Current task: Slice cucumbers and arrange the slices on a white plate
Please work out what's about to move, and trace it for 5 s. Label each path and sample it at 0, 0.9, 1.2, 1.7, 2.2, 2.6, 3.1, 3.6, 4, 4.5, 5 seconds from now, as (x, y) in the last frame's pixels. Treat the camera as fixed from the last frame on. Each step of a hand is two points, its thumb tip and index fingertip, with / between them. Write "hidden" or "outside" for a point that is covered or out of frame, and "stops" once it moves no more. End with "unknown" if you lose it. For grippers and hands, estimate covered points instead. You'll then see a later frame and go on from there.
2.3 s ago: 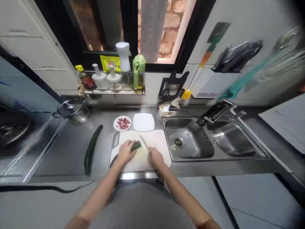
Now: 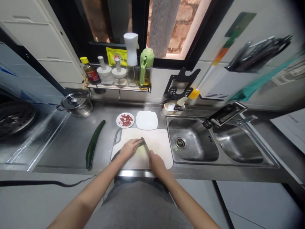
kitchen knife with black handle: (148, 150) (143, 140) (146, 147) (142, 139) (143, 142) (143, 142) (142, 140) (144, 145) (143, 143) (143, 144) (145, 148)
right hand: (152, 158)/(149, 154) (147, 146)/(145, 143) (150, 155)/(148, 151) (147, 146)/(144, 143) (147, 148)/(145, 145) (147, 148)/(145, 145) (146, 147)/(144, 143) (148, 152)/(146, 149) (147, 149)/(145, 146) (146, 150)/(144, 148) (149, 155)/(147, 152)

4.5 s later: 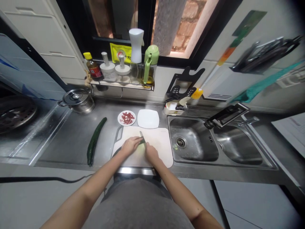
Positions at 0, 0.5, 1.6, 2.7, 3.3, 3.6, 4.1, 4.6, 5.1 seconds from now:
kitchen knife with black handle: (144, 142) (146, 146) (143, 141) (143, 138) (145, 144) (143, 138) (146, 146) (153, 150) (154, 145)
left hand: (139, 142)/(143, 139) (140, 143)/(143, 139) (140, 143)/(143, 139) (140, 142)/(144, 139) (140, 142)/(143, 139) (140, 142)/(143, 139) (140, 142)/(143, 139) (140, 142)/(143, 137) (136, 135)/(137, 132)
right hand: (147, 148)/(145, 146) (150, 153)/(148, 150) (147, 147)/(145, 143) (147, 145)/(145, 142) (149, 152)/(147, 149) (146, 145)/(145, 142) (150, 154)/(148, 151) (158, 158)/(155, 155) (160, 150)/(156, 143)

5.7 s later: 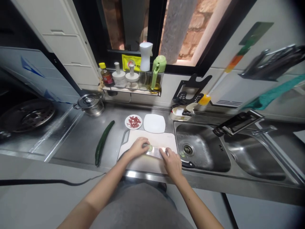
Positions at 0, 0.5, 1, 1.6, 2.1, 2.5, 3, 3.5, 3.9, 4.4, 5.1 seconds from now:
kitchen knife with black handle: (160, 153) (160, 151) (164, 150) (165, 151) (164, 151) (163, 148) (157, 148) (153, 147) (149, 146) (148, 146) (149, 150)
thin cucumber slice: (150, 148) (141, 138) (134, 133) stops
left hand: (148, 147)/(150, 145) (139, 138)/(139, 138) (132, 134)/(132, 132) (132, 133)/(133, 133) (134, 135)/(134, 136) (141, 145)/(140, 143) (137, 152)/(139, 143) (140, 150)/(140, 143) (142, 147)/(145, 144) stops
right hand: (165, 157)/(160, 149) (167, 155)/(163, 149) (170, 155)/(166, 148) (171, 156)/(167, 149) (170, 157)/(166, 150) (165, 153)/(163, 154) (160, 152)/(158, 153) (155, 152)/(154, 151) (152, 153)/(151, 150) (152, 154)/(150, 152) (153, 157)/(151, 152)

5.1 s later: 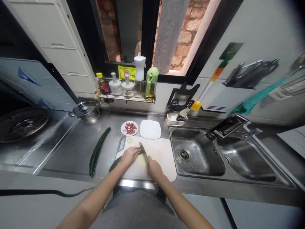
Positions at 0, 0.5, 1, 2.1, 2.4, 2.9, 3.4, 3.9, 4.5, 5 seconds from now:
kitchen knife with black handle: (145, 156) (143, 149) (145, 156) (143, 152) (142, 151) (142, 152) (145, 159) (142, 151) stops
right hand: (150, 164)/(148, 158) (147, 157)/(145, 153) (150, 164)/(148, 161) (147, 160)/(145, 157) (147, 160)/(144, 156) (146, 161)/(144, 157) (150, 167)/(147, 162) (146, 159)/(144, 156) stops

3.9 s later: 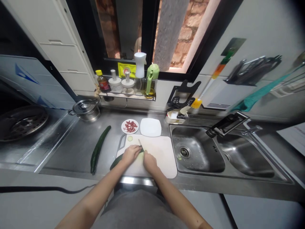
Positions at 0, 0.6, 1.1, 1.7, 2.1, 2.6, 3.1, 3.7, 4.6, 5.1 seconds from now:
kitchen knife with black handle: (142, 149) (143, 149) (142, 149) (141, 146) (144, 153) (143, 149) (144, 151) (150, 157) (155, 152) (157, 155)
left hand: (140, 150)/(142, 149) (140, 150)/(142, 149) (140, 150)/(142, 149) (140, 150)/(142, 149) (140, 150)/(143, 149) (140, 150)/(143, 149) (140, 150)/(142, 148) (140, 150)/(142, 145) (148, 150)/(148, 145) (147, 148)/(148, 147)
right hand: (147, 157)/(145, 153) (147, 157)/(145, 154) (148, 158)/(145, 155) (145, 154)/(143, 150) (149, 161)/(146, 157) (147, 157)/(145, 153) (148, 157)/(146, 153) (155, 162)/(152, 160) (161, 157)/(155, 150) (164, 161)/(158, 153)

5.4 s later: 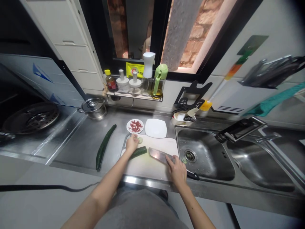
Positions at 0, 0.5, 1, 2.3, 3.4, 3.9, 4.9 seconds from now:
kitchen knife with black handle: (165, 158) (164, 158) (165, 159) (153, 152) (150, 157) (151, 159) (150, 156)
left hand: (138, 140)/(138, 137) (135, 138)/(135, 136) (136, 139)/(136, 139) (144, 151)/(145, 149) stops
right hand: (170, 164)/(167, 157) (171, 163)/(165, 156) (171, 164)/(165, 156) (156, 158)/(153, 157) (155, 165)/(152, 162) (156, 168)/(153, 164) (155, 164)/(152, 161)

